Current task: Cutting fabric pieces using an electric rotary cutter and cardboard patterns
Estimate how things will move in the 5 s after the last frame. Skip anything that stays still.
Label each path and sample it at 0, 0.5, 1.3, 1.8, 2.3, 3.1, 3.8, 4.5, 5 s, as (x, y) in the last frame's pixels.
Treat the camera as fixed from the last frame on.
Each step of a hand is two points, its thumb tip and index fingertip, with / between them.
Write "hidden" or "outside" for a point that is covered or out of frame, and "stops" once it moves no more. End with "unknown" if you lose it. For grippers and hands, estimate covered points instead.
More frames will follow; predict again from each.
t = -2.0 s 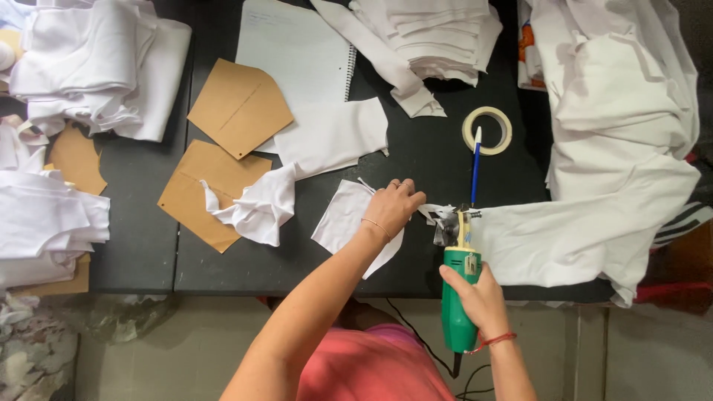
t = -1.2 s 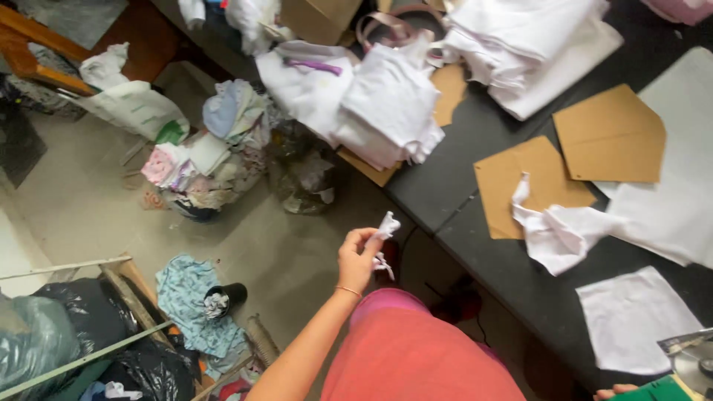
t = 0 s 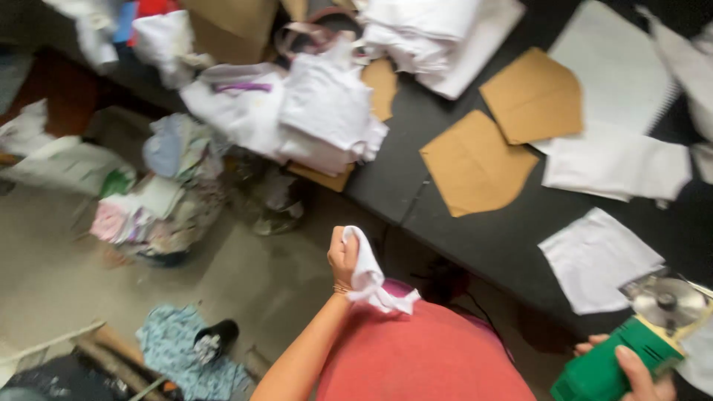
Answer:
green electric rotary cutter: (631, 351) (570, 332) outside (610, 303) (478, 209) (432, 168) (433, 178) stops
crumpled white fabric offcut: (371, 278) (268, 196) hidden hidden hidden hidden hidden hidden hidden
white pocket-shaped fabric piece: (596, 260) (596, 260) (609, 261) (484, 243) (259, 123) (250, 105) (250, 105) hidden hidden
left hand: (349, 233)/(352, 245) (278, 223)/(276, 224) (585, 241)/(578, 223) (476, 241)/(473, 218) (201, 96)/(214, 85) (360, 200)/(373, 189) (588, 289)/(595, 288) outside unknown
right hand: (619, 350)/(596, 340) (559, 336)/(537, 327) outside (580, 317)/(614, 308) (455, 231)/(496, 207) (414, 185)/(448, 160) (616, 272)/(613, 261) outside outside

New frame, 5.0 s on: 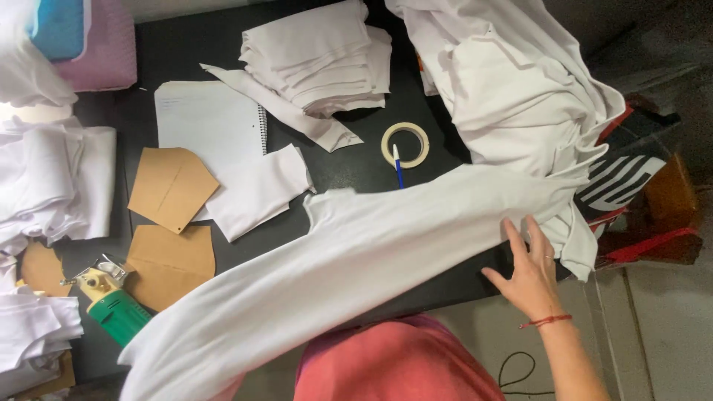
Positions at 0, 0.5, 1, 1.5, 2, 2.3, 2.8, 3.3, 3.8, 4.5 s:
large white fabric sheet: (495, 164) (478, 172) (485, 194) (516, 170) (526, 183) (454, 184) (488, 172) (329, 93) (391, 66) (383, 62)
right hand: (485, 269)/(507, 221) (512, 217)/(499, 209) (510, 246)/(490, 231) (572, 144)/(612, 134) outside outside (413, 230)/(377, 135) (542, 30)/(553, 32) (497, 53)/(524, 2) (495, 100)/(494, 111)

